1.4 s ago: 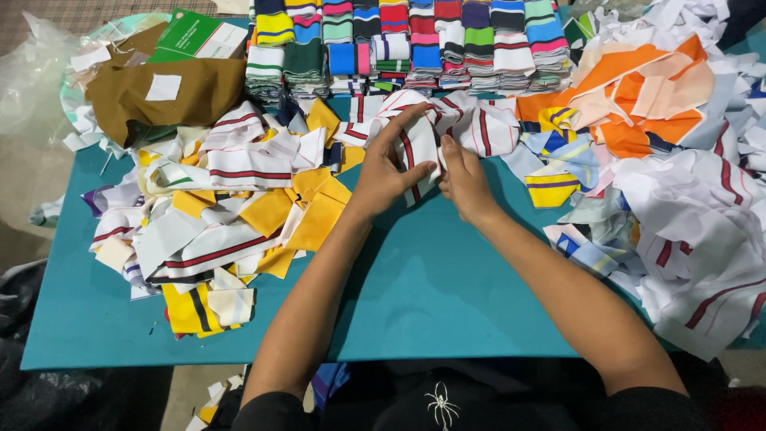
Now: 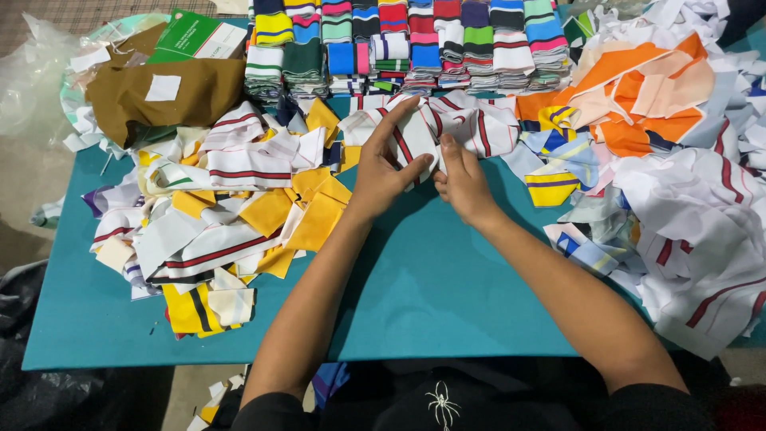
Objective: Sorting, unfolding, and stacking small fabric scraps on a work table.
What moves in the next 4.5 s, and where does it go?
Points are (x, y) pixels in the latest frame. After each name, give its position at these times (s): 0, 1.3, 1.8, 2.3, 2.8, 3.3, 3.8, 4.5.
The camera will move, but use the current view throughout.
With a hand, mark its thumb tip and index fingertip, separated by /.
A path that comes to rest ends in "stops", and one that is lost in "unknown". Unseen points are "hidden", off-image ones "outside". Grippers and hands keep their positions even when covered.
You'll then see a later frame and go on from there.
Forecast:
white cloth with red stripes: (445, 123) (446, 123) (446, 123) (447, 123) (434, 122) (455, 118) (463, 114) (464, 117)
white thread snips: (440, 157) (443, 156) (444, 156) (446, 148) (479, 126) (502, 112) (436, 143) (432, 140)
small white fabric strip with one red stripe: (414, 156) (418, 160) (418, 161) (421, 162) (401, 171) (412, 170) (408, 168) (412, 162)
left hand: (432, 159)/(413, 100) (435, 166)/(420, 101) (435, 168)/(420, 101) (437, 176)/(426, 104) (370, 124)/(372, 95) (402, 141)/(400, 93) (405, 137)/(382, 79) (420, 149)/(405, 94)
right hand: (446, 133)/(440, 171) (448, 130)/(448, 168) (447, 130)/(449, 170) (447, 126)/(446, 165) (472, 134)/(480, 126) (487, 105)/(495, 101) (441, 126)/(443, 171) (439, 130)/(436, 167)

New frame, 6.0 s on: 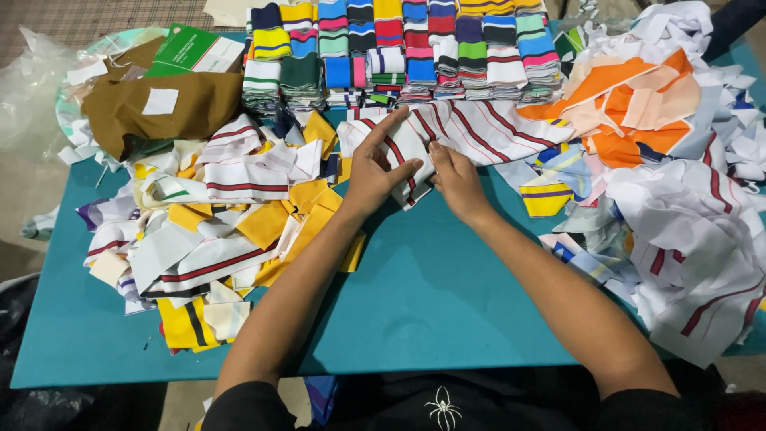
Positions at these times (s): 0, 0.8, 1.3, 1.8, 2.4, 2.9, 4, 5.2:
white thread snips: (432, 152) (432, 150) (434, 146) (432, 153) (429, 153) (428, 154) (434, 150) (454, 144)
left hand: (420, 162)/(403, 107) (422, 163)/(403, 107) (431, 172)/(418, 114) (415, 147)/(407, 113) (424, 160)/(410, 113) (428, 164)/(413, 114) (432, 175)/(418, 117) (411, 147)/(396, 105)
right hand: (432, 140)/(434, 174) (433, 139)/(439, 174) (435, 136)/(438, 171) (432, 136)/(429, 169) (431, 141)/(430, 176) (430, 140)/(433, 176) (435, 138)/(440, 175) (439, 136)/(451, 160)

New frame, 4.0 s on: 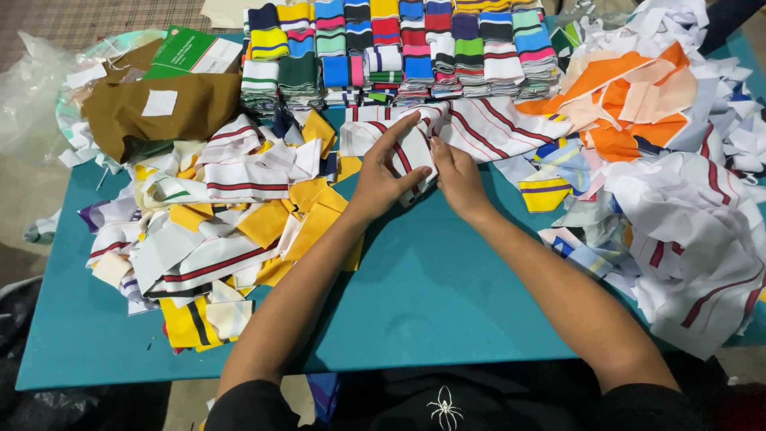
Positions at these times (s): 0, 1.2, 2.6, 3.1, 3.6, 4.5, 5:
white cloth with red stripes: (461, 127) (454, 126) (417, 133) (409, 127) (416, 130) stops
white thread snips: (432, 148) (452, 141) (514, 103) (464, 132) (437, 158) (429, 160) (427, 162)
small white fabric strip with one red stripe: (413, 169) (404, 177) (402, 179) (403, 184) stops
left hand: (431, 173)/(415, 115) (409, 146)/(393, 103) (383, 144)/(375, 101) (395, 146)/(385, 98) (394, 154)/(389, 115) (401, 155)/(368, 99) (406, 152)/(368, 94)
right hand: (433, 136)/(438, 173) (437, 134)/(449, 158) (508, 111)/(516, 88) (474, 142)/(467, 135) (438, 135)/(427, 171) (435, 143)/(432, 178) (430, 148)/(431, 187)

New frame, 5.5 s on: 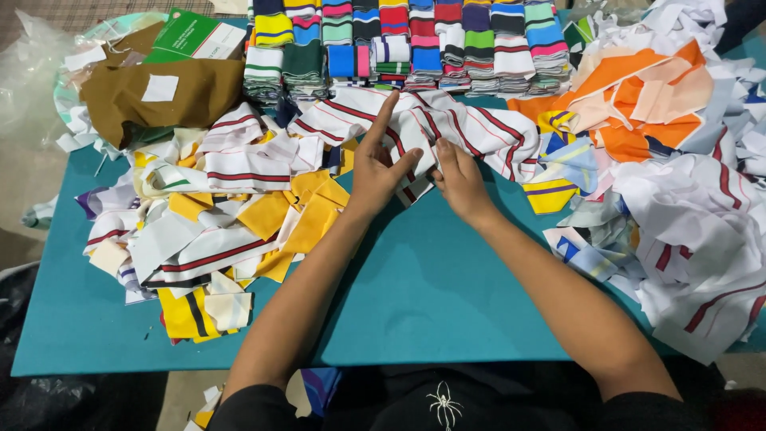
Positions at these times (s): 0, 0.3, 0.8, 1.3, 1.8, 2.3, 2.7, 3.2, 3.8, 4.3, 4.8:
white cloth with red stripes: (427, 121) (430, 123) (430, 123) (430, 123) (432, 123) (429, 123) (426, 129) (438, 158) (456, 116) (463, 130) (466, 128)
white thread snips: (434, 152) (433, 153) (435, 155) (436, 154) (439, 155) (439, 154) (488, 127) (522, 124) (547, 99) (429, 161) (436, 156)
left hand: (423, 151)/(394, 93) (423, 151)/(398, 96) (425, 155)/(400, 96) (426, 159)/(403, 96) (431, 166)/(412, 101) (434, 167)/(414, 97) (373, 123)/(363, 94) (389, 131)/(396, 102) (382, 131)/(369, 90) (404, 136)/(369, 78) (428, 151)/(407, 96)
right hand: (442, 139)/(436, 171) (440, 140)/(437, 174) (441, 137)/(439, 168) (442, 137)/(443, 168) (444, 131)/(442, 168) (441, 136)/(441, 172) (470, 132)/(494, 107) (495, 131)/(514, 149) (525, 106)/(551, 90) (432, 130)/(427, 180) (443, 140)/(433, 171)

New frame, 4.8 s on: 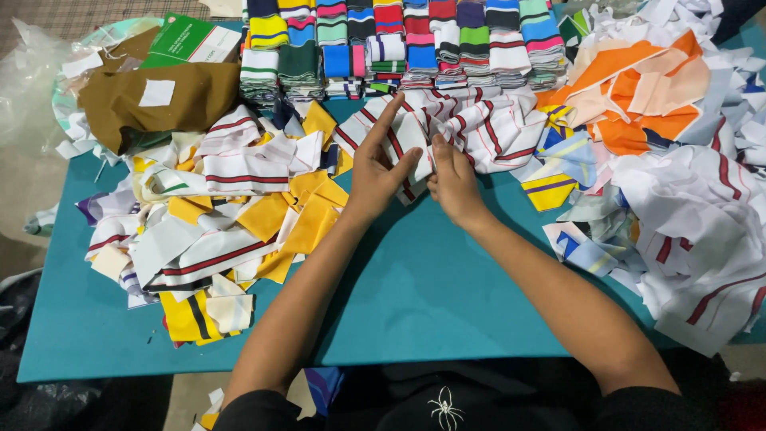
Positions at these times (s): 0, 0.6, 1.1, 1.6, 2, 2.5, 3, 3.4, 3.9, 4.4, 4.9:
white cloth with red stripes: (461, 125) (460, 124) (459, 125) (460, 125) (459, 124) (459, 123) (460, 124) (461, 123) (462, 123) (445, 124) (468, 115)
white thread snips: (432, 153) (434, 154) (433, 154) (437, 149) (437, 148) (443, 148) (443, 149) (444, 147) (442, 146) (489, 117) (634, 88)
left hand: (424, 149)/(400, 94) (423, 152)/(395, 93) (427, 154)/(397, 93) (430, 160)/(402, 98) (431, 160)/(402, 99) (436, 169)/(413, 103) (437, 170)/(417, 102) (435, 175)/(418, 105) (432, 178)/(421, 107) (369, 120)/(376, 102) (381, 133)/(373, 82)
right hand: (438, 137)/(429, 168) (440, 134)/(435, 168) (438, 132)/(440, 168) (440, 125)/(434, 165) (444, 132)/(435, 169) (442, 121)/(424, 139) (444, 123)/(427, 150) (447, 123)/(442, 162) (446, 120)/(443, 160) (467, 123)/(492, 99) (624, 79)/(624, 87)

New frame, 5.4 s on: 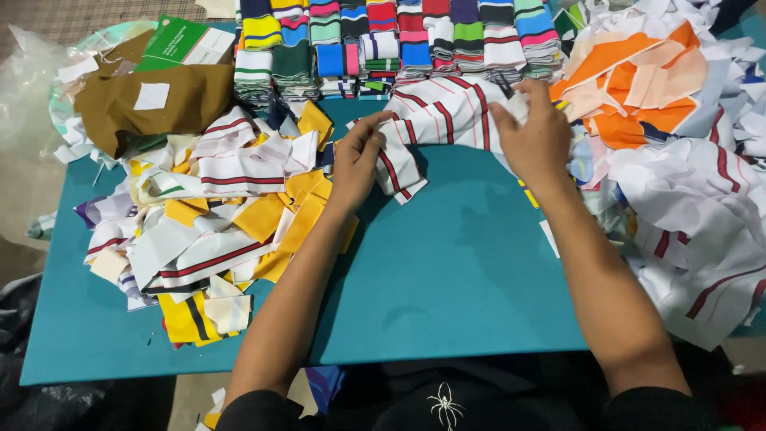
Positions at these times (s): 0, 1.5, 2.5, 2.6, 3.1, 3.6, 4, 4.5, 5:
white cloth with red stripes: (455, 114) (482, 132) stops
white thread snips: (515, 104) (438, 168) (440, 168) (441, 168) (445, 165) (444, 163) (449, 163) stops
small white fabric strip with one red stripe: (400, 171) (409, 166) (410, 166) (413, 165) (417, 163) (417, 163) (424, 165) stops
left hand: (376, 133)/(390, 108) (425, 154)/(395, 98) (428, 158)/(396, 97) (429, 161)/(399, 99) (433, 166)/(408, 103) (433, 167)/(408, 103) (438, 176)/(418, 110) (437, 178)/(418, 109) (442, 186)/(430, 113)
right hand: (493, 105)/(518, 88) (442, 145)/(426, 173) (445, 141)/(434, 176) (446, 138)/(435, 182) (452, 138)/(437, 172) (449, 140)/(441, 175) (453, 130)/(447, 169) stops

